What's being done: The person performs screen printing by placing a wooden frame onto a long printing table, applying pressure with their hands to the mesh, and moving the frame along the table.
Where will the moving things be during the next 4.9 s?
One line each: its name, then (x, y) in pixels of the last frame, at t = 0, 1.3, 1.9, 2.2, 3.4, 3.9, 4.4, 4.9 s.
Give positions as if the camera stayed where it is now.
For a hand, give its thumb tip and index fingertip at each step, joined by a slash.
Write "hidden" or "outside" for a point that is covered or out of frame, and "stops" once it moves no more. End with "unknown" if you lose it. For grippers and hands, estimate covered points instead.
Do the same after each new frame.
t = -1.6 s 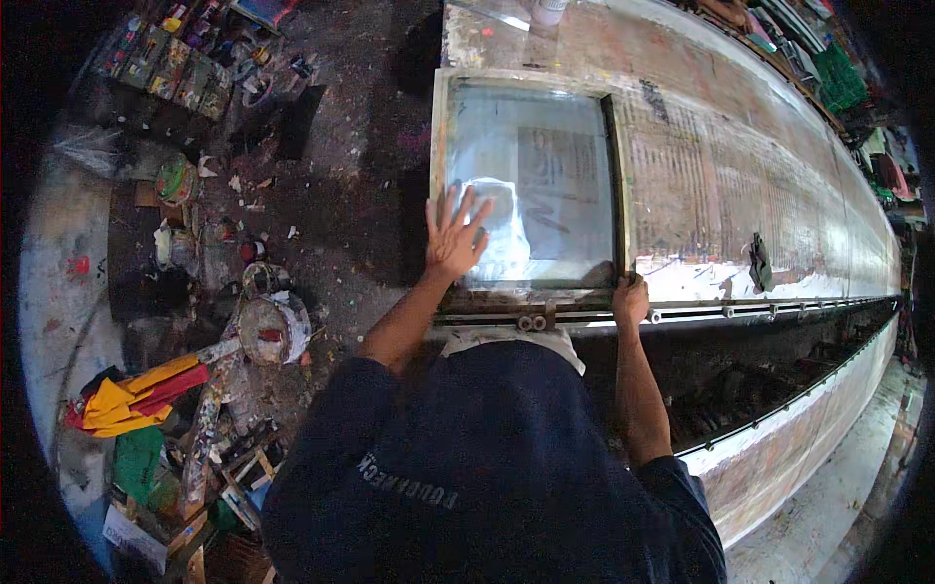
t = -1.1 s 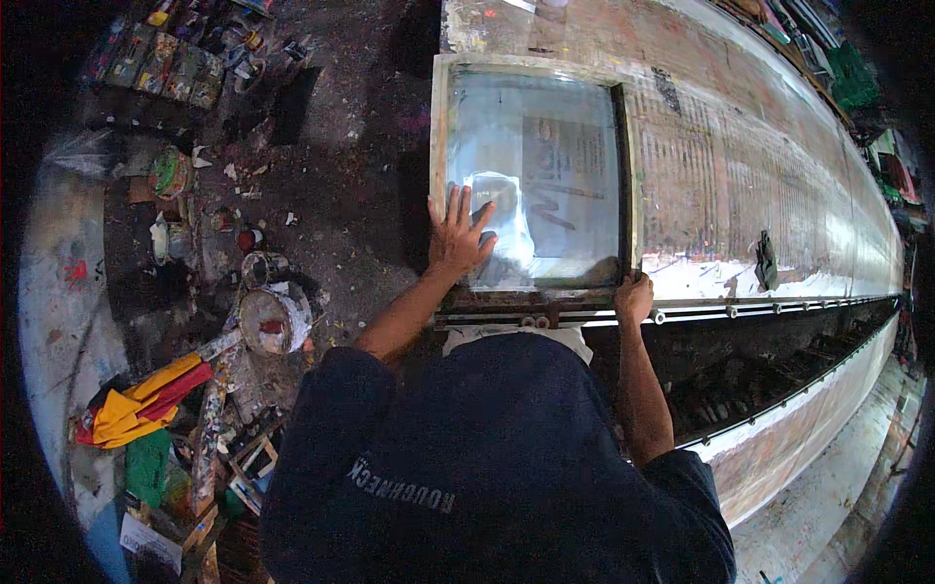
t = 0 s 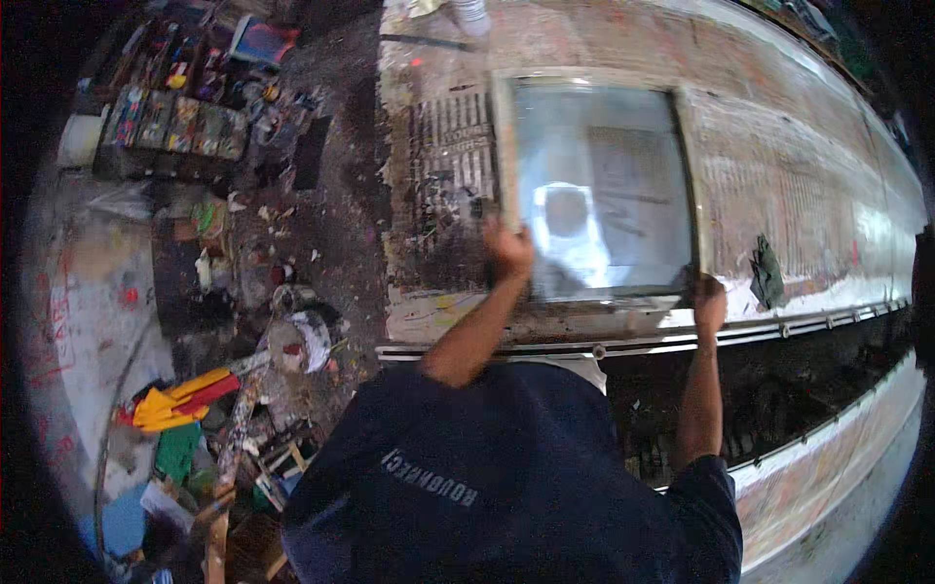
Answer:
wooden screen printing frame: (602, 193) (634, 192) stops
transparent film with striped design and lettering: (456, 172) (470, 186) stops
left hand: (519, 222)/(501, 213) (413, 244)/(394, 241) (411, 247)/(403, 255) (413, 249)/(402, 255) (428, 249)/(420, 227) stops
right hand: (700, 280)/(707, 277) (482, 231)/(500, 230) (485, 226)/(499, 229) (483, 227)/(497, 230) (483, 222)/(500, 229) (477, 144)/(487, 147) (402, 219)/(388, 202) (452, 127)/(437, 101)

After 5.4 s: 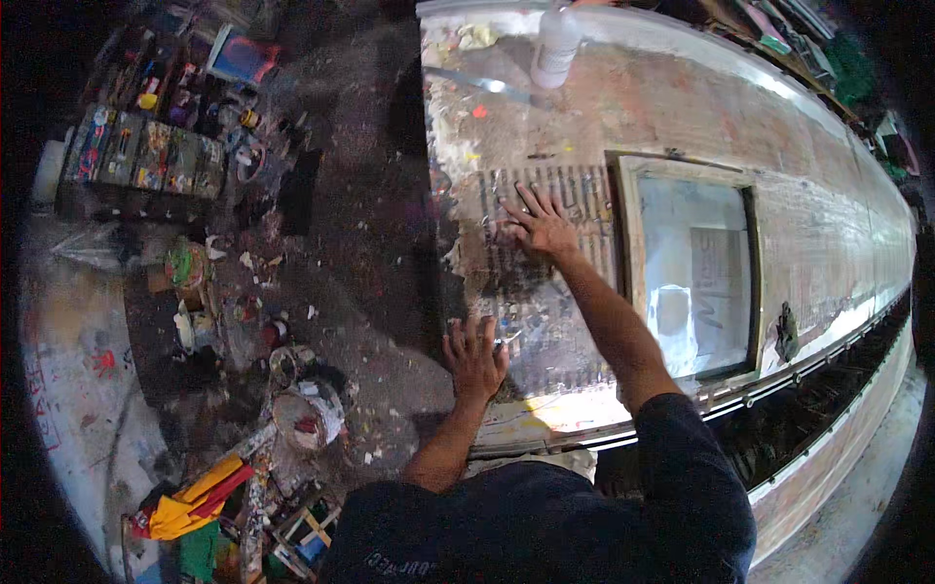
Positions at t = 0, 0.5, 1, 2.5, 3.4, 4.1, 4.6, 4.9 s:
wooden screen printing frame: (692, 274) (692, 274) (692, 274) (546, 312) (550, 321) (555, 315) (687, 278) (701, 281)
left hand: (504, 348)/(492, 320) (495, 339)/(487, 313) (536, 313)/(515, 292) (494, 363)/(483, 337) (517, 376)/(512, 345) (463, 343)/(445, 345) (631, 301)/(608, 288) (599, 316)/(586, 304)
right hand: (506, 230)/(503, 198) (527, 401)/(527, 371) (689, 359)/(692, 343) (646, 392)/(658, 377) (649, 395)/(662, 380) (649, 377)/(659, 373) (751, 337)/(755, 337) (739, 337)/(755, 331)

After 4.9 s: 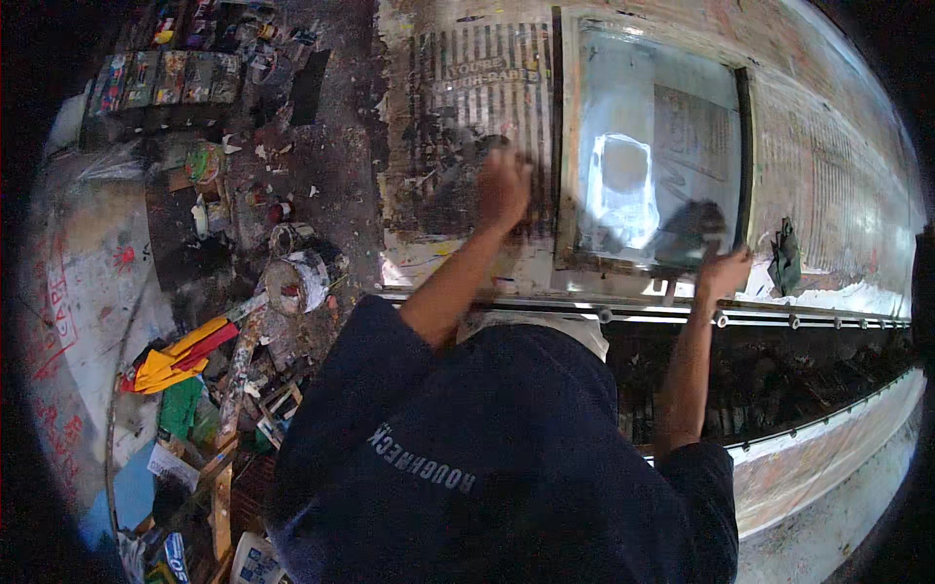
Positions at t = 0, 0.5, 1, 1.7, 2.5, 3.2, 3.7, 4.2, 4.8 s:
wooden screen printing frame: (657, 149) (657, 149) (657, 149) (657, 149) (657, 149) (657, 149) (657, 149) (660, 143) (477, 146)
transparent film with striped design and lettering: (475, 128) (465, 132) (456, 131) (456, 141) (456, 143) (485, 105) stops
left hand: (529, 167)/(514, 153) (449, 183)/(422, 149) (438, 194)/(420, 153) (434, 200)/(411, 155) (435, 204)/(410, 154) (424, 195)/(419, 159) (503, 164)/(486, 149) (558, 162)/(539, 145) (380, 192)/(364, 184)
right hand: (719, 237)/(741, 236) (505, 220)/(533, 206) (483, 205)/(508, 208) (484, 209)/(503, 212) (488, 209)/(502, 214) (461, 217)/(468, 196) (620, 240)/(632, 223) (723, 264)/(730, 269) (575, 268)/(594, 268)

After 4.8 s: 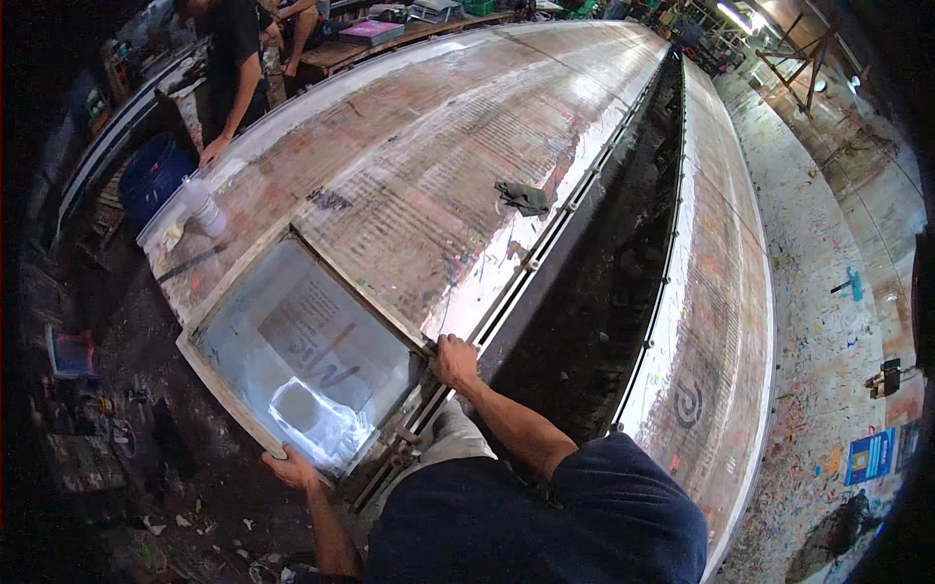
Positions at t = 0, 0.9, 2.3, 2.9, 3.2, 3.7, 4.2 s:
wooden screen printing frame: (307, 355) (312, 364) (310, 379) (306, 379) (311, 372) (347, 303) (385, 244)
left hand: (282, 445)/(267, 451) (290, 450)/(272, 455) (328, 441)/(305, 417) (313, 438)/(285, 416) (297, 445)/(273, 448) (326, 380)/(310, 388) (369, 326)/(350, 328)
right hand: (435, 360)/(444, 347) (432, 359)/(441, 347) (332, 432)/(305, 413) (341, 422)/(310, 402) (406, 337)/(410, 312) (453, 265)/(461, 253) (480, 234)/(489, 212)

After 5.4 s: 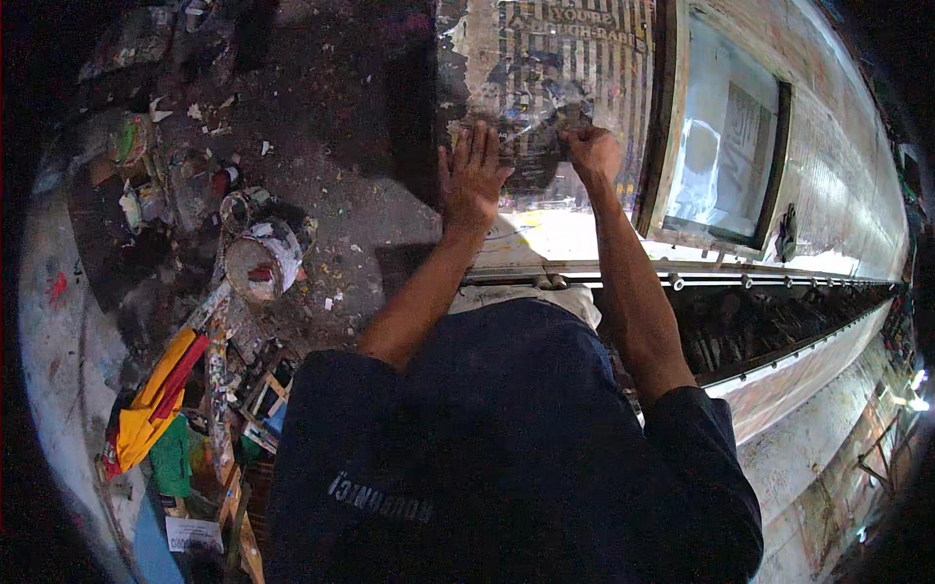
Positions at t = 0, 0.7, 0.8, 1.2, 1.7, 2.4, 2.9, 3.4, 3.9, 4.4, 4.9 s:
wooden screen printing frame: (726, 131) (726, 131) (726, 131) (726, 131) (726, 131) (726, 131) (726, 131) (726, 131) (726, 131) (705, 130) (562, 126)
right hand: (563, 134)/(579, 142) (565, 132)/(577, 140) (564, 135)/(577, 142) (564, 132)/(579, 139) (562, 132)/(579, 134) (561, 48)/(572, 52) (587, 50)/(607, 49) (532, 194)/(532, 168) (699, 227)/(708, 214) (738, 223)/(739, 225) (653, 225)/(665, 225)

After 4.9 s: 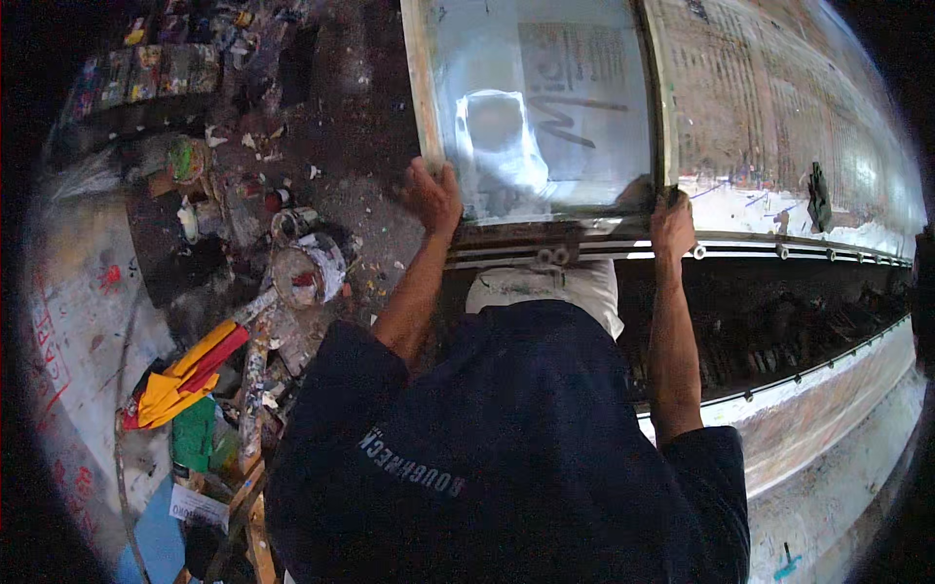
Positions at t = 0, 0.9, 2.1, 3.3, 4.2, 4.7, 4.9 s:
wooden screen printing frame: (544, 102) (535, 125) (535, 125) (544, 139) (538, 134) (545, 136) (577, 152)
left hand: (448, 165)/(426, 160) (501, 180)/(501, 130) (503, 189)/(509, 130) stops
right hand: (662, 194)/(677, 194) (675, 210)/(692, 208) (655, 228)/(677, 202) (681, 226)/(698, 208) (659, 231)/(674, 202) (679, 222)/(701, 212) (674, 213)/(698, 208)

